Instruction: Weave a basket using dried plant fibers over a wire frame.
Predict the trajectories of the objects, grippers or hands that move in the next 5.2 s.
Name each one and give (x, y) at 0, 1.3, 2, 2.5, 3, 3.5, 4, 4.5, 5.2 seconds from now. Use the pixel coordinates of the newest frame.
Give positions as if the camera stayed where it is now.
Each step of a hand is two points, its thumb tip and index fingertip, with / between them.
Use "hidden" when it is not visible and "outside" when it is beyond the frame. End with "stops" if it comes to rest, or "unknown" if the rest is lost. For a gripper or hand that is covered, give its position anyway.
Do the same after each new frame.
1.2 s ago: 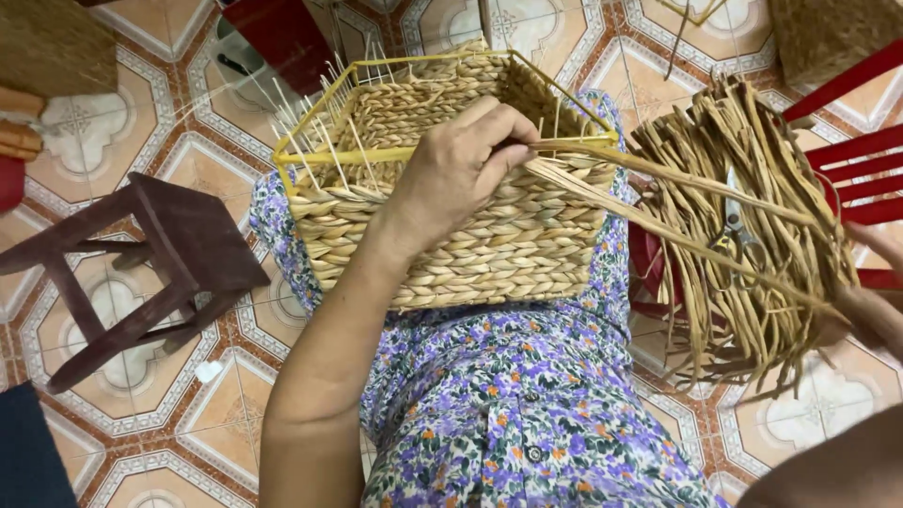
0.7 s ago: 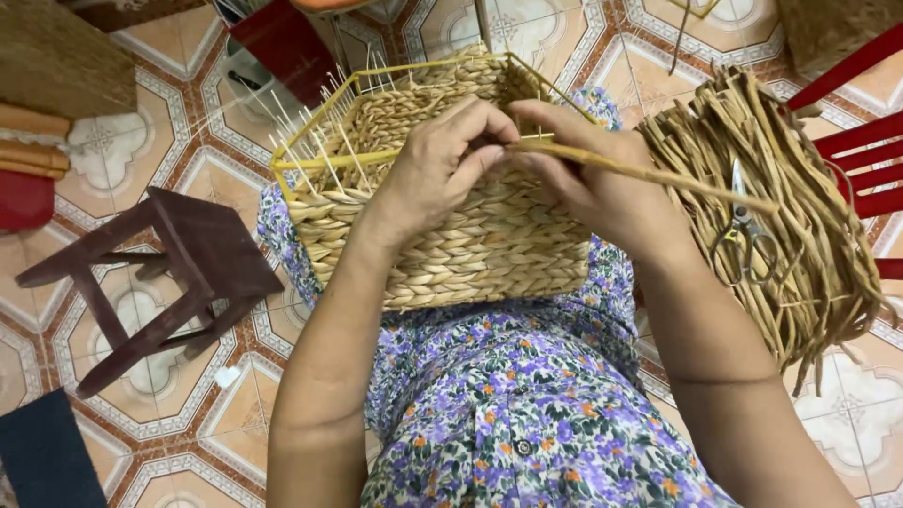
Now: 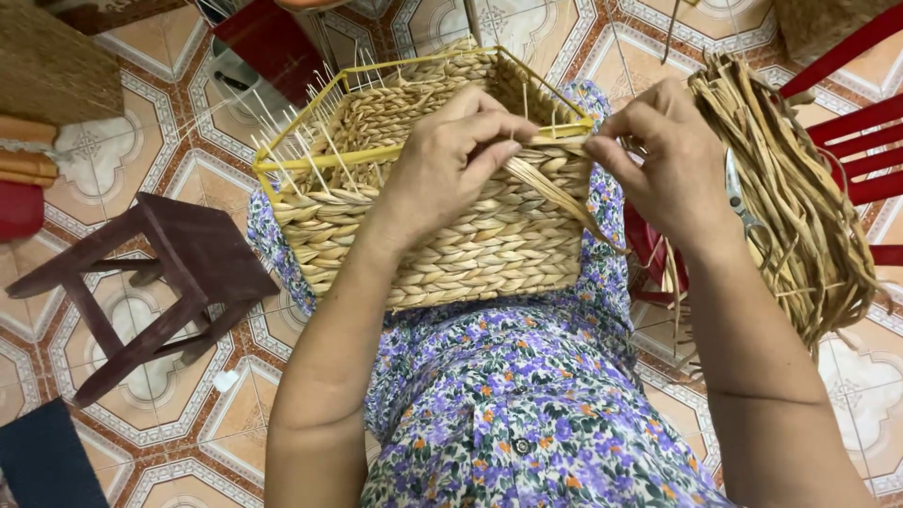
long dried fiber strand: hidden hidden hidden hidden (796, 156) (782, 184) (773, 167) (714, 176) (751, 235)
dried fiber weaving strand: (593, 141) (580, 177) (580, 182) (583, 179) (598, 149) stops
left hand: (515, 150)/(530, 135) (510, 142)/(521, 122) (511, 147)/(522, 127) (513, 148)/(525, 127) (463, 181)/(432, 117) (497, 191)/(486, 123) (588, 221)/(599, 147) (689, 159)/(694, 152) (590, 85)/(606, 69)
right hand: (588, 148)/(608, 138) (784, 157)/(782, 156) (764, 137)/(763, 135) (731, 135)/(736, 131) (810, 126)/(806, 118) (779, 159)/(779, 151) (766, 133)/(760, 129) (695, 173)/(692, 157) outside/(876, 165)

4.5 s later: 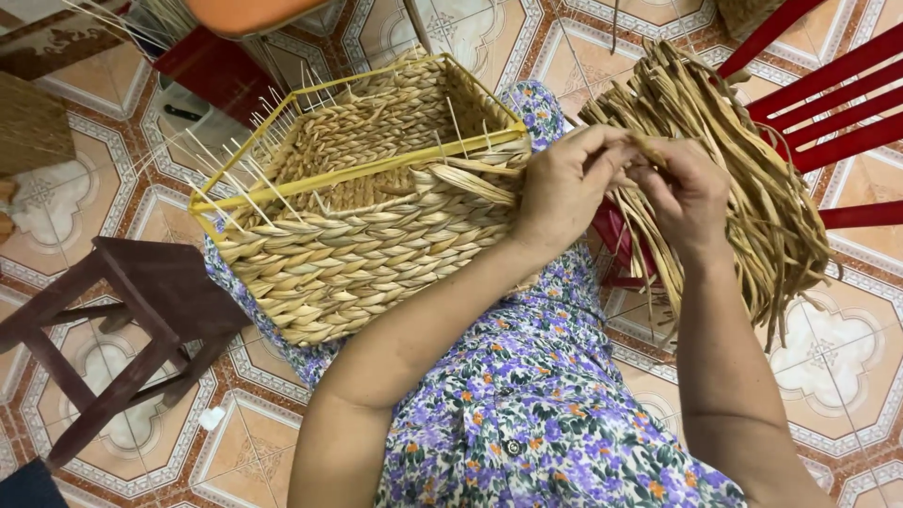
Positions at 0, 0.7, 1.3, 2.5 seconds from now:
long dried fiber strand: (660, 162) (705, 214) (653, 216) (558, 289)
left hand: (630, 150)/(636, 142) (510, 98)/(525, 79) (572, 200)/(584, 174) (501, 207)/(507, 186)
right hand: (644, 159)/(639, 144) (861, 115)/(824, 125) (584, 194)/(571, 200) (536, 217)/(545, 184)

